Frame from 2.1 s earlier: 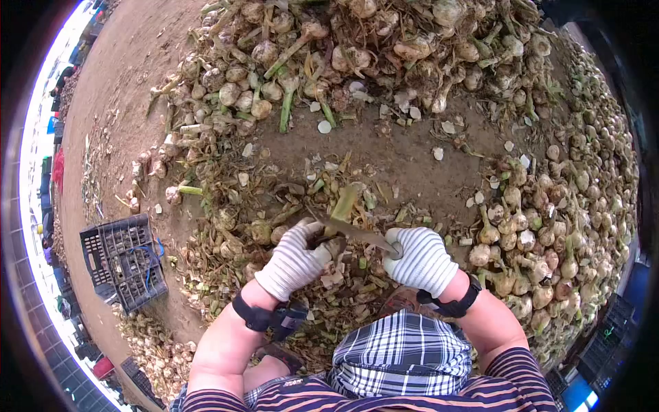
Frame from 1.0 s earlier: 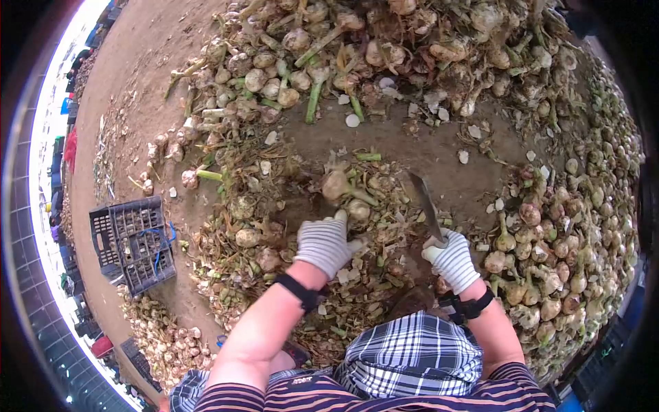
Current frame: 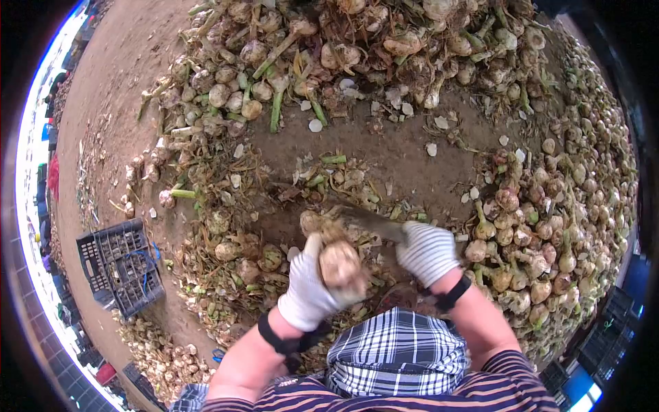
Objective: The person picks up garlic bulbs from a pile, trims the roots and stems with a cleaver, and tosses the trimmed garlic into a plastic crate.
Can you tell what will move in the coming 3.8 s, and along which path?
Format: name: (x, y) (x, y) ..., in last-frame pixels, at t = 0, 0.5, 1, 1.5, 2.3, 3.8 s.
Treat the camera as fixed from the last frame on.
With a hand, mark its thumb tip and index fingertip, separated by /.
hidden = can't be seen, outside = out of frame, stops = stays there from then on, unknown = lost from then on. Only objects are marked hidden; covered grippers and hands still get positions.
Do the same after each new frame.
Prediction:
steel cleaver: (373, 222) (365, 222) (390, 245) (414, 206) (364, 254) (410, 209)
garlic bulb: (340, 264) (306, 235) (300, 213) hidden hidden hidden
garlic bulb: (310, 221) (310, 221) (310, 221) (310, 221) (334, 250) hidden
left hand: (351, 269)/(341, 238) (317, 237)/(308, 204) (331, 224)/(330, 201) (315, 224)/(335, 211) (357, 272)/(359, 238) (214, 223)/(220, 195)
right hand: (406, 246)/(410, 243) (390, 259)/(387, 257) (404, 261)/(408, 257) (417, 246)/(417, 243) (398, 252)/(402, 242) (416, 243)/(415, 241)

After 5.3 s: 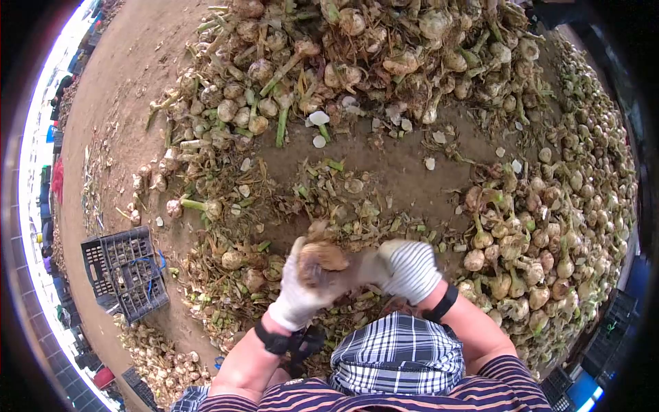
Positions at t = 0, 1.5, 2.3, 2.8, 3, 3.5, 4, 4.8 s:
steel cleaver: (358, 269) (398, 218) (327, 263) (405, 250) (369, 232) (390, 252) (406, 215) (321, 277)
garlic bulb with green stem: (213, 209) (206, 212) (329, 239) (297, 223) (317, 254) (297, 230) hidden hidden
garlic bulb: (275, 268) (275, 268) (275, 268) hidden hidden hidden (268, 267) (324, 245)
left hand: (288, 242)/(336, 239) (220, 226)/(198, 204) (302, 223)/(337, 222) (313, 235)/(295, 200) (320, 248)/(315, 211) (306, 237)/(303, 223) (268, 285)/(260, 252) (305, 224)/(330, 225)
right hand: (388, 267)/(391, 257) (390, 260)/(392, 257) (367, 269)/(372, 259) (398, 257)/(397, 253) (389, 263)/(389, 261) (409, 268)/(412, 261) (416, 249)/(415, 248) (370, 276)/(374, 265)

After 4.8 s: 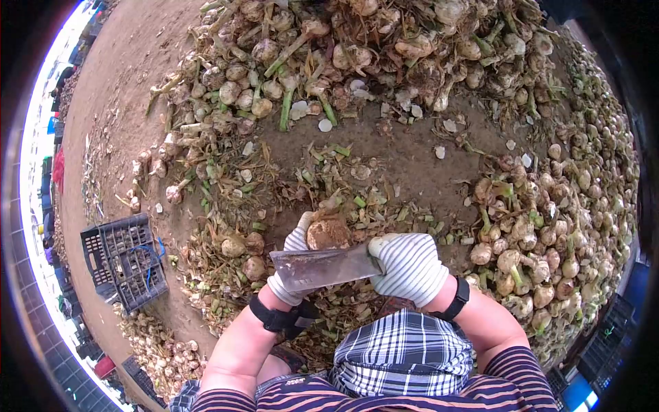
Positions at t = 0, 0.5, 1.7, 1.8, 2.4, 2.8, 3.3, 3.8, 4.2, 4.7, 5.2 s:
steel cleaver: (325, 267) (406, 202) (414, 204) (413, 205) (401, 208) (370, 205) (328, 253) (410, 204) (372, 212) (406, 250) (402, 206)
garlic bulb: (329, 234) (308, 228) hidden hidden hidden hidden hidden hidden hidden hidden hidden
large pale garlic bulb: (234, 246) (234, 246) (230, 244) (230, 244) (125, 224) (268, 204) (333, 222) (314, 211) (322, 239) (304, 219) hidden
brownish garlic bulb: (254, 268) (254, 268) (254, 268) (254, 268) (254, 268) (254, 268) (254, 268) (254, 268) (254, 268) (254, 268) (258, 255)
left hand: (309, 210)/(336, 212) (323, 254)/(298, 194) (226, 230)/(207, 210) (228, 248)/(213, 224) (121, 231)/(126, 223) (263, 216)/(277, 183) (313, 218)/(340, 217) (341, 243)/(309, 173) (313, 244)/(329, 205) (335, 230)/(334, 215) (268, 247)/(245, 222)
right hand: (377, 267)/(381, 256) (425, 226)/(427, 223) (422, 238)/(420, 236) (420, 242)/(420, 239) (409, 246)/(409, 243) (387, 249)/(387, 246) (381, 263)/(387, 251) (420, 223)/(421, 224) (392, 251)/(395, 248) (415, 262)/(418, 254) (409, 241)/(408, 239)

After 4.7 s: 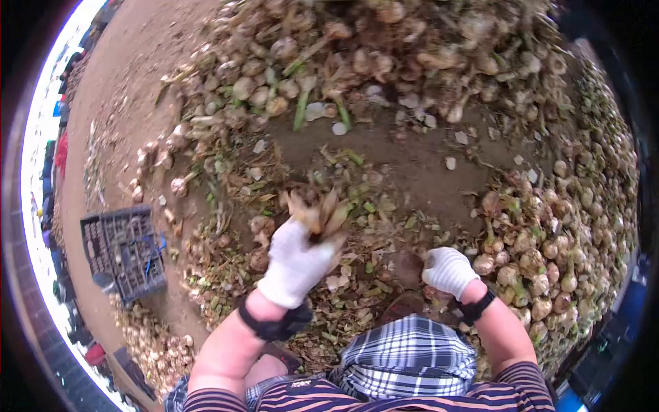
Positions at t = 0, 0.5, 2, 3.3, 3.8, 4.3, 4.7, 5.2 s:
steel cleaver: (412, 257) (411, 213) (377, 248) hidden (393, 221) (328, 269) (394, 242) (392, 185)
brownish garlic bulb: (259, 260) (264, 254) (344, 254) (506, 276) hidden hidden hidden hidden
brownish garlic bulb: (262, 227) (262, 227) (262, 227) (262, 227) (289, 235) (323, 244) (331, 292) (313, 209)
left hand: (348, 234)/(348, 220) (274, 247)/(252, 221) (360, 267)/(363, 239) (427, 277)/(418, 199) (301, 232)/(283, 224) (301, 227)/(339, 229) (313, 255)/(322, 236) (318, 221)/(320, 203)
right hand: (420, 269)/(424, 262) (416, 249)/(415, 246) (399, 259)/(405, 254) (422, 256)/(417, 249) (405, 257)/(404, 252) (376, 277)/(381, 266) (416, 252)/(417, 249) (379, 240)/(376, 241)

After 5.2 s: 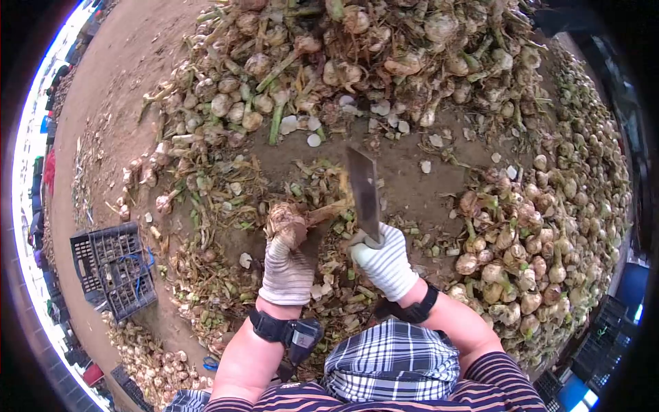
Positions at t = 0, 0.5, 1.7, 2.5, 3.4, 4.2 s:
steel cleaver: (364, 193) hidden (445, 198) (439, 192) (458, 171) (337, 193)
brownish garlic bulb: (286, 221) (557, 252) hidden hidden hidden hidden
left hand: (291, 232)/(293, 215) (383, 280)/(397, 215) (347, 270)/(354, 243) (352, 170)/(345, 142) (250, 317)/(266, 304) (143, 202)/(128, 206)
right hand: (355, 247)/(352, 248) (363, 278)/(363, 272) (419, 240)/(418, 235) (411, 237)/(413, 230) (427, 211)/(428, 209) (350, 226)/(352, 224)

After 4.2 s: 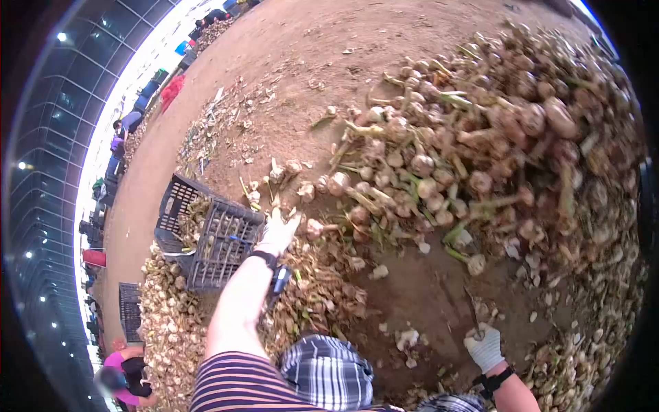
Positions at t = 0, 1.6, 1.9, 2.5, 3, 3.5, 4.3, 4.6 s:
steel cleaver: (473, 311) (440, 278) (436, 276) (430, 275) (432, 280) (432, 279) (433, 277) (429, 293)
left hand: (300, 218)/(275, 206) (204, 145)/(201, 136) (270, 174)/(256, 149) (354, 193)/(352, 184) (344, 127)/(334, 126) (366, 178)/(353, 167) (360, 218)/(357, 204) (375, 223)/(379, 206)
right hand: (468, 340)/(470, 339) (442, 300)/(444, 302) (441, 296)/(444, 300) (433, 292)/(438, 295) (434, 294)/(440, 295) (434, 292)/(440, 291) (430, 291)/(445, 281) (424, 311)/(437, 305)

